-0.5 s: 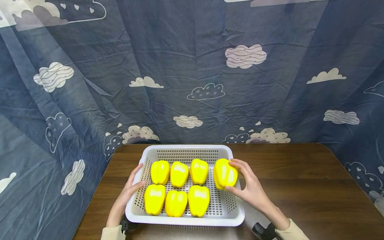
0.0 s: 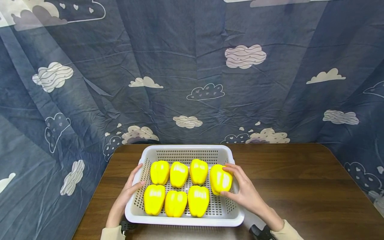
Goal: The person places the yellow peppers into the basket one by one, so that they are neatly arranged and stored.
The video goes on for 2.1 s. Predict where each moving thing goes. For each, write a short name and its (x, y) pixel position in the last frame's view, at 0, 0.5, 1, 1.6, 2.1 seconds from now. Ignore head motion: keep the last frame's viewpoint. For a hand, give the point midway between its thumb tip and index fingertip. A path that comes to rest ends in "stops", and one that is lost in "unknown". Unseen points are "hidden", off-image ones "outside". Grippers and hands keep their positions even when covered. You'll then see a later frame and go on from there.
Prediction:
yellow bell pepper: (221, 179) (218, 181) (217, 184) (216, 188) (216, 188)

